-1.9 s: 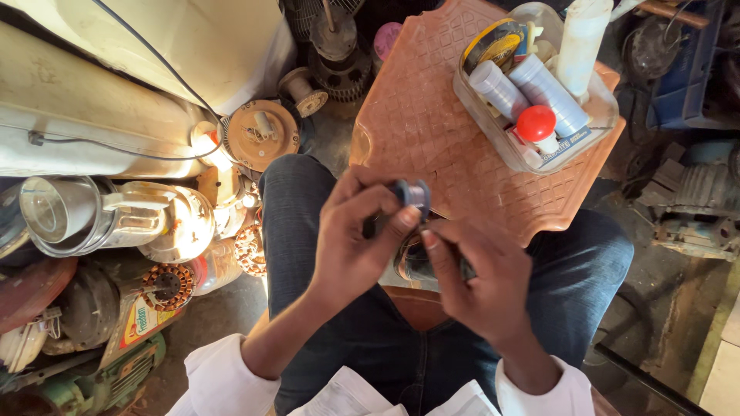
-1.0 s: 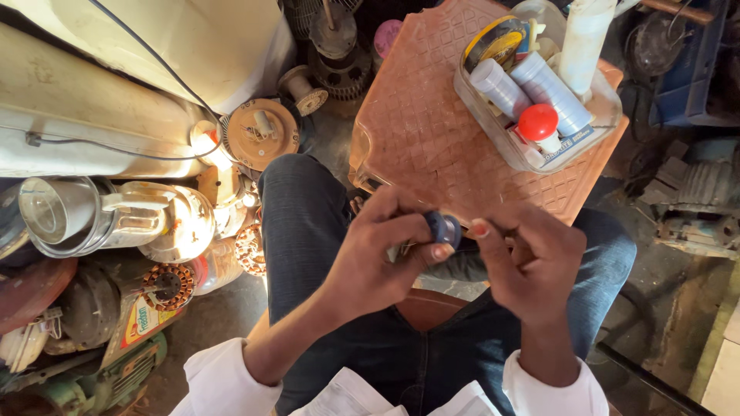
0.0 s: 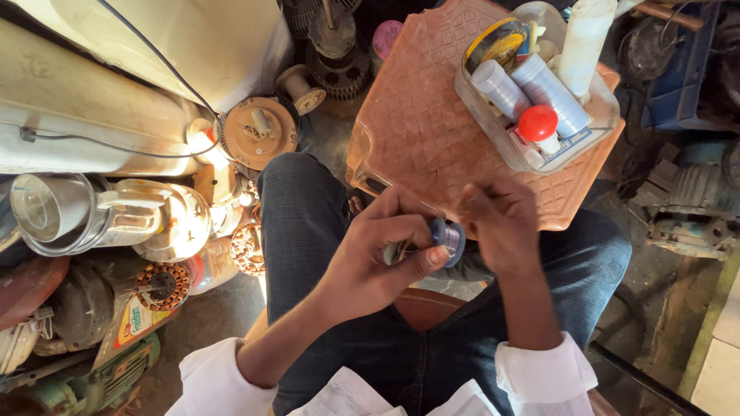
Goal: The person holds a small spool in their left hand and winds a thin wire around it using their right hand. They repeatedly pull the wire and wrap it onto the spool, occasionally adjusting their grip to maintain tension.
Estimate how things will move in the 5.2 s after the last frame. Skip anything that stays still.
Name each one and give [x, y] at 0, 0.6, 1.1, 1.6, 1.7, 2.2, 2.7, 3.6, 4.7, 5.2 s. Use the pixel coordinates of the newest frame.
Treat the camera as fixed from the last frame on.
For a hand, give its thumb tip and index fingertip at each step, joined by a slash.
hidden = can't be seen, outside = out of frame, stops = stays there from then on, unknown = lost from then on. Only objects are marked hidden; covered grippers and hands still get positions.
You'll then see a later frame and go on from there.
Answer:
small blue spool of thin silver wire: [447, 239] [434, 218] [417, 213] [469, 262] [469, 261] [437, 222] [409, 201] [449, 236] [449, 249] [463, 251]
left hand: [445, 261]/[420, 260] [432, 236]/[412, 239] [410, 223]/[403, 237] [466, 290]/[445, 279] [469, 288]/[446, 278] [439, 244]/[426, 236] [409, 215]/[391, 222] [454, 260]/[430, 252] [437, 249]/[418, 266] [459, 262]/[437, 270]
right hand: [467, 190]/[465, 194] [445, 242]/[451, 237] [414, 235]/[417, 238] [479, 177]/[479, 178] [494, 178]/[496, 178] [462, 244]/[472, 239] [413, 253]/[421, 246] [474, 223]/[483, 220] [451, 204]/[450, 199] [476, 199]/[482, 200]

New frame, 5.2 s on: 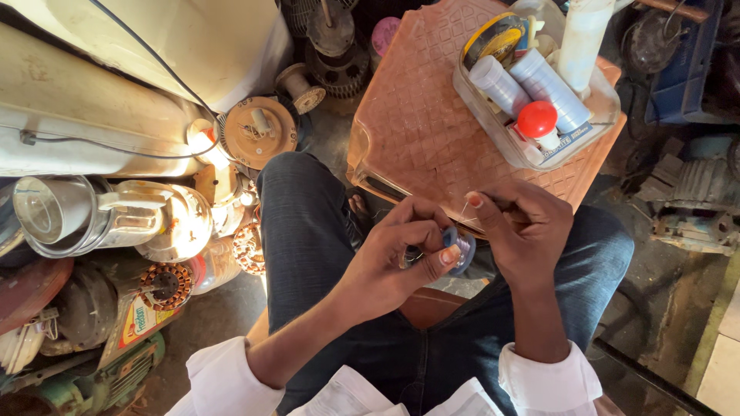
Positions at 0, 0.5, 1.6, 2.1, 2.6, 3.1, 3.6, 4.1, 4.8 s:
small blue spool of thin silver wire: [458, 248] [444, 231] [442, 230] [453, 238] [396, 191] [414, 209] [452, 237] [435, 214] [423, 219]
left hand: [455, 259]/[432, 267] [430, 235]/[424, 255] [428, 227]/[419, 255] [459, 251]/[436, 258] [386, 192]/[381, 214] [397, 204]/[398, 224] [455, 255]/[432, 256] [436, 235]/[414, 238] [406, 214]/[401, 236]
right hand: [471, 197]/[478, 197] [448, 197]/[453, 192] [440, 185]/[443, 181] [478, 190]/[485, 190] [405, 254]/[405, 241] [416, 219]/[412, 208] [467, 198]/[469, 191] [445, 232]/[446, 224] [423, 225]/[419, 210]

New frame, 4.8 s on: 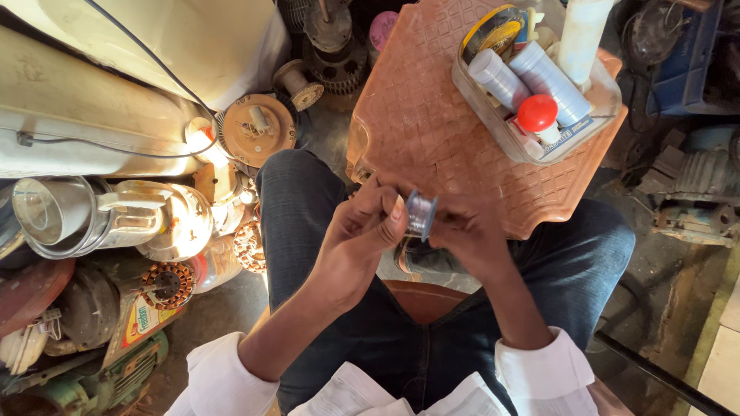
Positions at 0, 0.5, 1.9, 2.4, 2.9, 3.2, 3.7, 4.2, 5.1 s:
small blue spool of thin silver wire: [420, 215] [437, 233] [448, 257] [413, 209] [417, 210] [448, 251] [421, 215] [401, 197] [412, 204]
left hand: [403, 210]/[398, 232] [442, 245]/[419, 250] [451, 274]/[425, 270] [419, 216]/[399, 218] [395, 212]/[393, 237] [441, 252]/[425, 267] [423, 218]/[401, 228] [390, 200]/[384, 223] [414, 214]/[395, 222]
right hand: [420, 221]/[417, 206] [475, 198]/[481, 192] [471, 227]/[463, 222] [448, 247]/[438, 245] [409, 242]/[402, 252] [453, 213]/[443, 209] [454, 222]/[449, 228] [403, 247]/[392, 241] [424, 244]/[418, 241]

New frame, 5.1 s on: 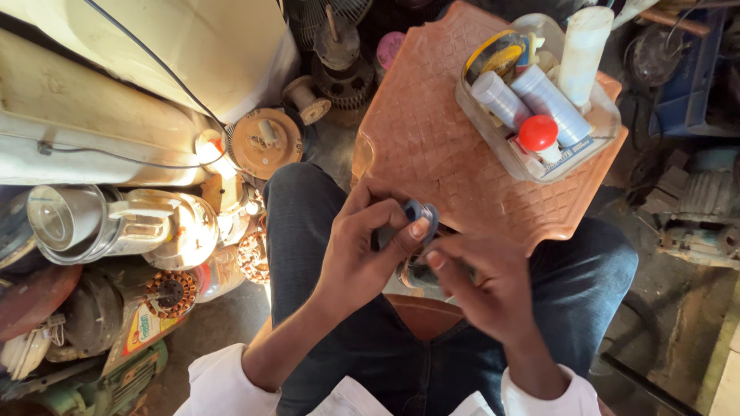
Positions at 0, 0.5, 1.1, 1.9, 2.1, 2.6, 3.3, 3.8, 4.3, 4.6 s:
small blue spool of thin silver wire: [421, 221] [443, 253] [440, 244] [442, 253] [446, 254] [406, 195] [442, 245] [443, 245] [417, 221] [411, 219]
left hand: [423, 231]/[404, 238] [430, 258]/[416, 272] [444, 268]/[421, 261] [430, 246]/[410, 264] [447, 265]/[415, 269] [399, 195]/[386, 216] [433, 245]/[413, 266] [449, 259]/[426, 261] [416, 224]/[402, 237] [398, 212]/[391, 238]
right hand: [432, 260]/[426, 256] [429, 242]/[423, 234] [471, 237]/[471, 238] [456, 210]/[448, 216] [474, 209]/[469, 217] [410, 254]/[411, 245] [447, 221]/[444, 212] [458, 226]/[462, 216] [427, 257]/[430, 254] [409, 250]/[401, 245]

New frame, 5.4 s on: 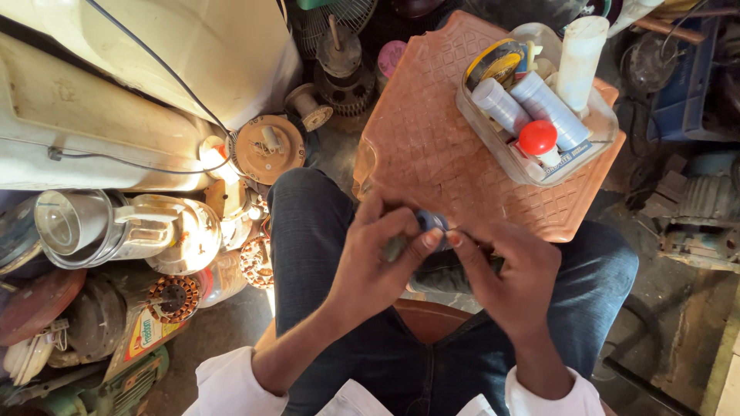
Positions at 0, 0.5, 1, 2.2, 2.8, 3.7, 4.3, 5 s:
small blue spool of thin silver wire: [432, 228] [411, 219] [440, 241] [447, 250] [420, 216] [447, 246] [400, 205] [436, 229]
left hand: [436, 240]/[411, 246] [394, 219]/[395, 244] [444, 251]/[418, 257] [441, 247]/[418, 270] [429, 235]/[404, 237] [457, 268]/[431, 261] [388, 209]/[389, 227] [441, 247]/[422, 243]
right hand: [452, 237]/[460, 233] [414, 253]/[408, 249] [474, 212]/[477, 211] [458, 211]/[454, 210] [442, 243]/[449, 246] [492, 203]/[485, 210] [402, 249]/[388, 244] [466, 226]/[456, 225]

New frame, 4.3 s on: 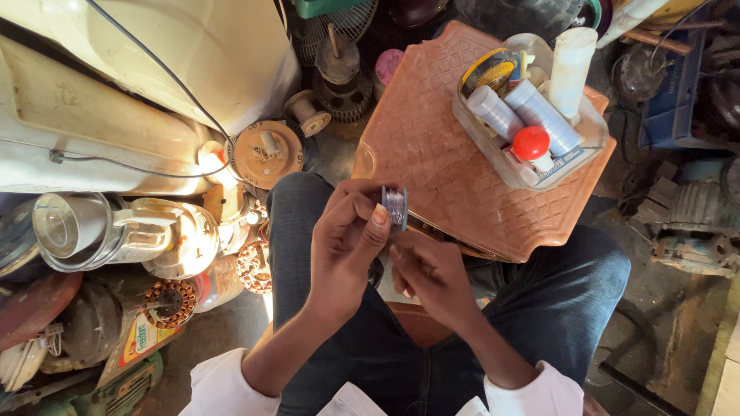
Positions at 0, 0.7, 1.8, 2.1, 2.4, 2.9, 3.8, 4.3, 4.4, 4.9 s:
small blue spool of thin silver wire: [394, 209] [429, 232] [438, 248] [415, 220] [401, 208] [426, 236] [398, 208] [441, 248] [439, 246] [406, 210]
left hand: [383, 213]/[383, 230] [435, 249]/[415, 246] [443, 252]/[416, 263] [418, 229]/[397, 236] [392, 206]/[383, 231] [417, 228]/[398, 253] [384, 210]/[384, 230] [443, 252]/[416, 260] [445, 251]/[419, 256] [399, 211]/[385, 232]
right hand: [397, 252]/[383, 248] [459, 230]/[450, 229] [463, 215]/[461, 214] [432, 244]/[437, 237] [400, 255]/[398, 250] [435, 217]/[430, 216] [397, 248]/[391, 250] [469, 205]/[467, 206] [465, 214]/[467, 214] [416, 254]/[416, 248]

